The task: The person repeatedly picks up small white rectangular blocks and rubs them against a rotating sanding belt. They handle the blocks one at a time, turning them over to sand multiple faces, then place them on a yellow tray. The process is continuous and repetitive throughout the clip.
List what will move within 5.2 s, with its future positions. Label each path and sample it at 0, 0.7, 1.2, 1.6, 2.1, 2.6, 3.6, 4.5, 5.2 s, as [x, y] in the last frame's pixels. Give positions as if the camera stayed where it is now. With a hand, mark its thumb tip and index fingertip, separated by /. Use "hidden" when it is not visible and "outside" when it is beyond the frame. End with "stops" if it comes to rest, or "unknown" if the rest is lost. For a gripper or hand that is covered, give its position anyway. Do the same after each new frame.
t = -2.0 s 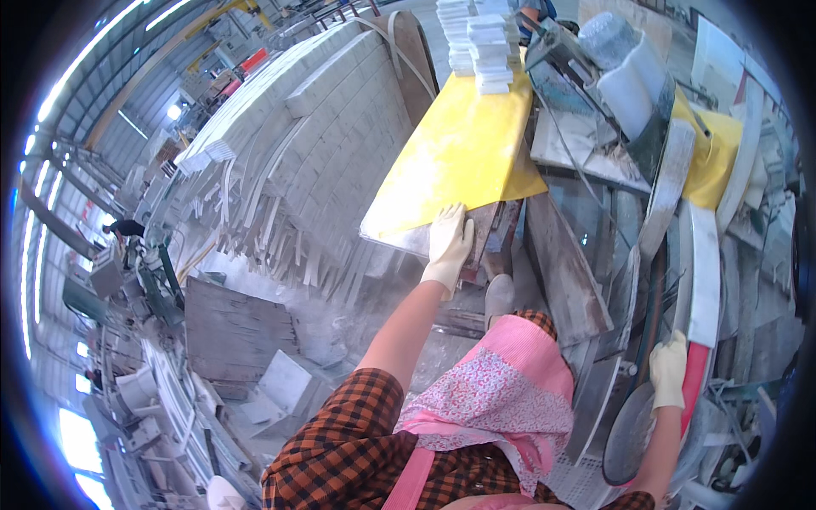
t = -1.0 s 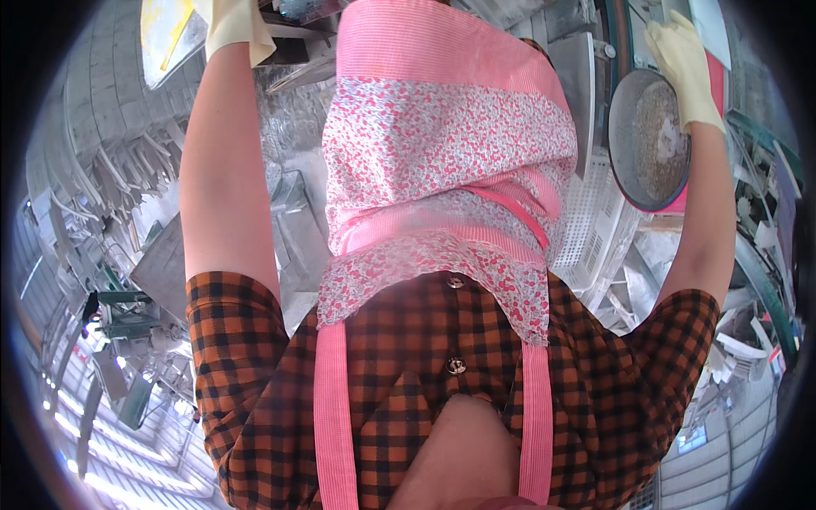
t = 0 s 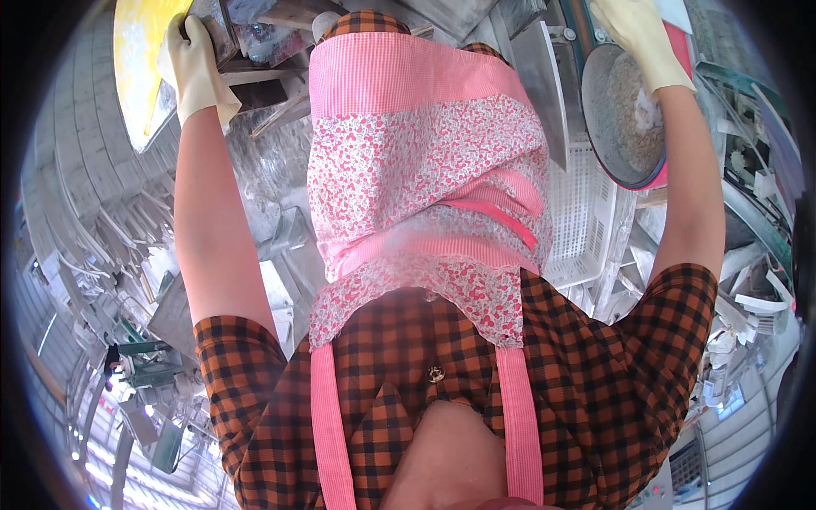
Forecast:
right hand: [591, 7]/outside outside/[606, 9] [602, 0]/[607, 7] stops

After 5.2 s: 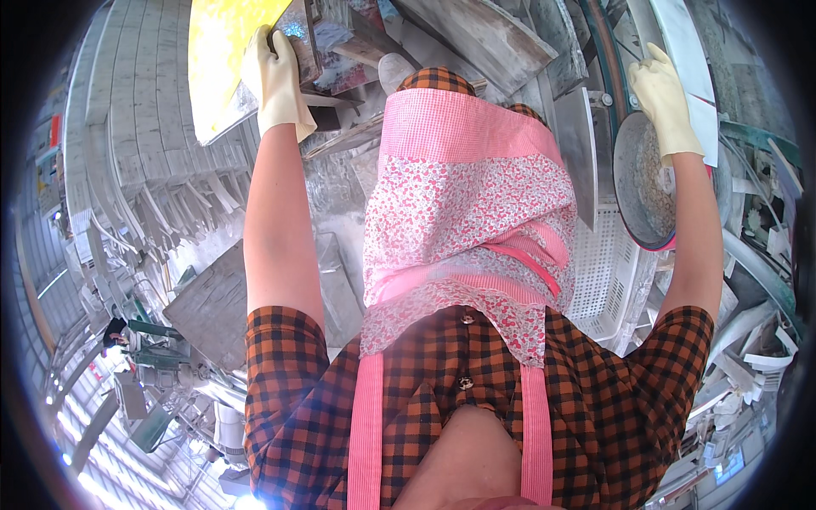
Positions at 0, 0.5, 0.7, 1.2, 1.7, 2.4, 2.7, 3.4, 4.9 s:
small white marble block: [704, 131] [704, 131] [704, 131] [704, 131] [704, 131] [704, 131] [704, 131] [718, 192] outside
left hand: [277, 32]/[271, 28] [275, 32]/[271, 28] [275, 33]/[270, 28] [275, 33]/[269, 27] [274, 33]/[270, 27] [275, 32]/[269, 27] [277, 32]/[271, 28] [284, 28]/[274, 23] [309, 21]/[270, 16]
right hand: [640, 72]/[639, 77] [639, 70]/[640, 76] [639, 70]/[639, 75] [639, 70]/[639, 77] [639, 72]/[639, 77] [639, 72]/[638, 75] [635, 70]/[639, 76] [668, 180]/[704, 154] outside

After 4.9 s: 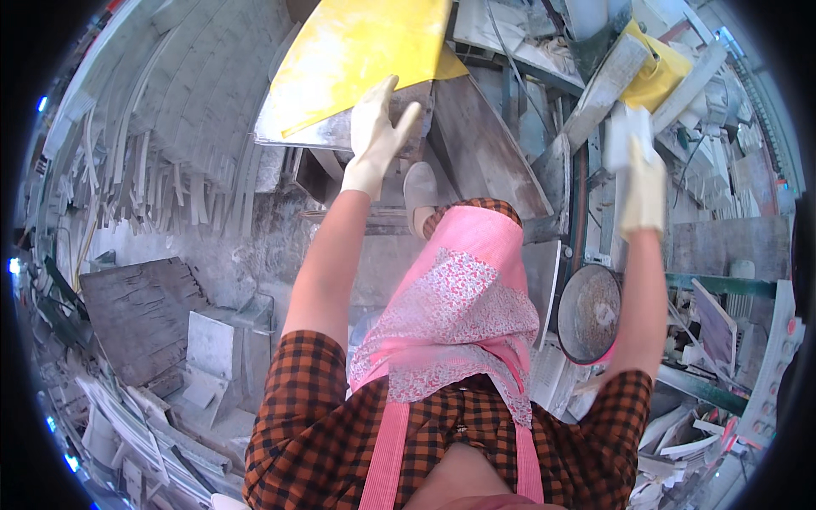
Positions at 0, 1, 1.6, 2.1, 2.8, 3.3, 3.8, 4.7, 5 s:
small white marble block: [627, 135] [370, 88] [361, 90] stops
left hand: [418, 107]/[391, 78] [387, 107]/[368, 79] [380, 98]/[363, 96] [381, 101]/[359, 95] [380, 99]/[348, 88] [376, 96]/[360, 93] stops
right hand: [635, 147]/[625, 142] [607, 183]/[625, 167] [635, 254]/[645, 242] [634, 259]/[645, 247] unknown

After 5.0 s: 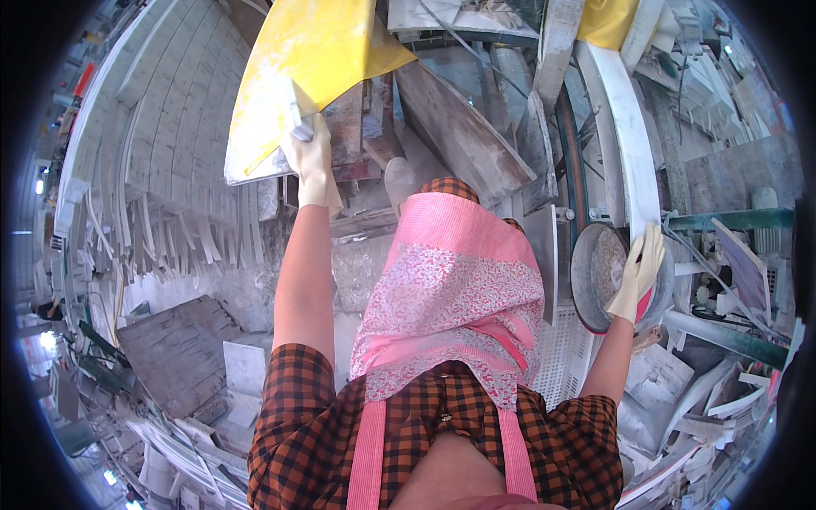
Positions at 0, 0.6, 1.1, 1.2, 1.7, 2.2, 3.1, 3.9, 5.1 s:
small white marble block: [298, 110] [298, 110] [299, 109] [299, 109] [298, 110] [299, 112] [319, 109] [291, 98] [287, 105]
small white marble block: [645, 215] [645, 215] [645, 215] [648, 241] [646, 212] [635, 186] [340, 84] [309, 94] [301, 108]
left hand: [321, 112]/[304, 114] [319, 113]/[303, 113] [321, 112]/[302, 111] [321, 111]/[303, 112] [316, 114]/[296, 115] [316, 113]/[301, 116] [355, 136]/[304, 98] [325, 107]/[290, 109] [314, 117]/[286, 119]
right hand: [641, 238]/[651, 223] [641, 245]/[651, 229] [629, 252]/[651, 232] [629, 252]/[652, 228] [634, 238]/[650, 206] [637, 211]/[650, 182] [313, 91]/[326, 87] [609, 169]/[615, 154] [612, 196]/[639, 179]

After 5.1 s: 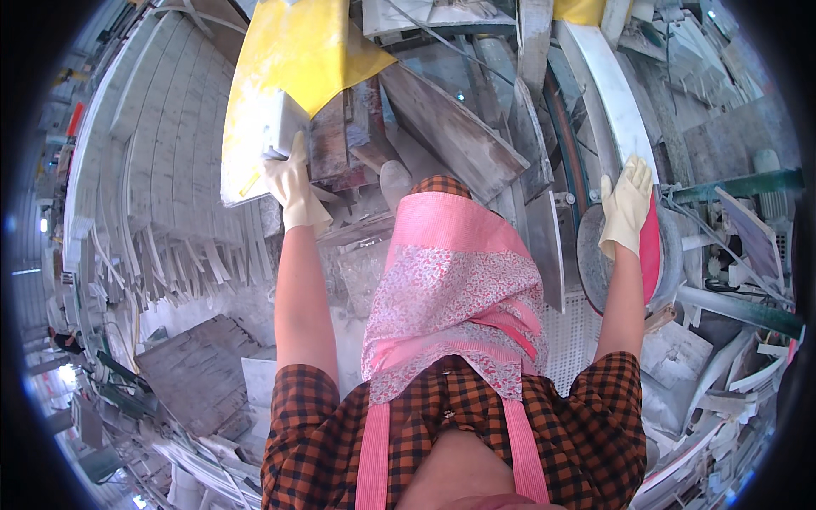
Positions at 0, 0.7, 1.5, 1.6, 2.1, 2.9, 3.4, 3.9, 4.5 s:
small white marble block: [273, 124] [274, 123] [274, 122] [274, 122] [274, 122] [274, 122] [274, 123] [274, 122] [291, 121]
left hand: [300, 132]/[274, 137] [301, 132]/[273, 138] [303, 131]/[274, 138] [303, 131]/[275, 138] [303, 130]/[275, 138] [302, 130]/[275, 139] [302, 130]/[275, 137] [303, 132]/[276, 136] [314, 130]/[294, 133]
right hand: [609, 175]/[634, 155] [610, 176]/[637, 162] [612, 182]/[638, 170] [613, 184]/[638, 171] [613, 190]/[639, 176] [618, 195]/[642, 185] [619, 201]/[642, 189] [630, 215]/[642, 198] [640, 195]/[652, 182]

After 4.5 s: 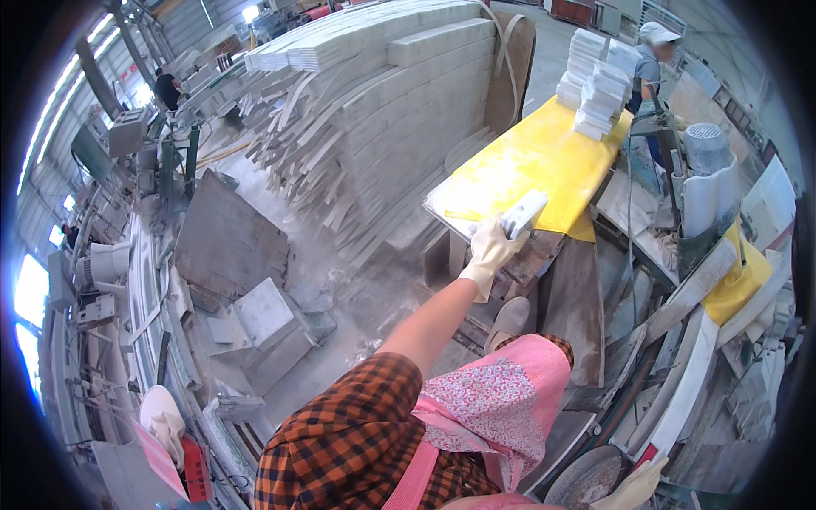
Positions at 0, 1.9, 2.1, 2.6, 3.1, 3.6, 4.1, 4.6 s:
small white marble block: [519, 212] [531, 216] [529, 214] [507, 206] [502, 193] [494, 191] [492, 194] [505, 205]
small white marble block: [528, 217] [541, 216] [538, 215] [518, 213] [506, 204] [498, 202] [496, 204] [519, 212]
small white marble block: [666, 431] [534, 221] [534, 215] [528, 222] [504, 216] [495, 214] [490, 216] [529, 221]
small white marble block: hidden [679, 406] [679, 406] [679, 406] [679, 406] [685, 404] [693, 374] [691, 326]
left hand: [526, 234]/[510, 219] [533, 267]/[512, 206] [531, 252]/[506, 206] [528, 239]/[494, 207] [510, 233]/[488, 204] [503, 231]/[479, 199] [505, 232]/[476, 198] [523, 239]/[495, 225]
right hand: [646, 457]/[661, 455] [538, 220]/[542, 221] [522, 214]/[525, 210] [653, 356]/[660, 346] [650, 446]/[671, 437] [665, 420]/[686, 408] [682, 392]/[695, 375] [699, 325]/[699, 319]

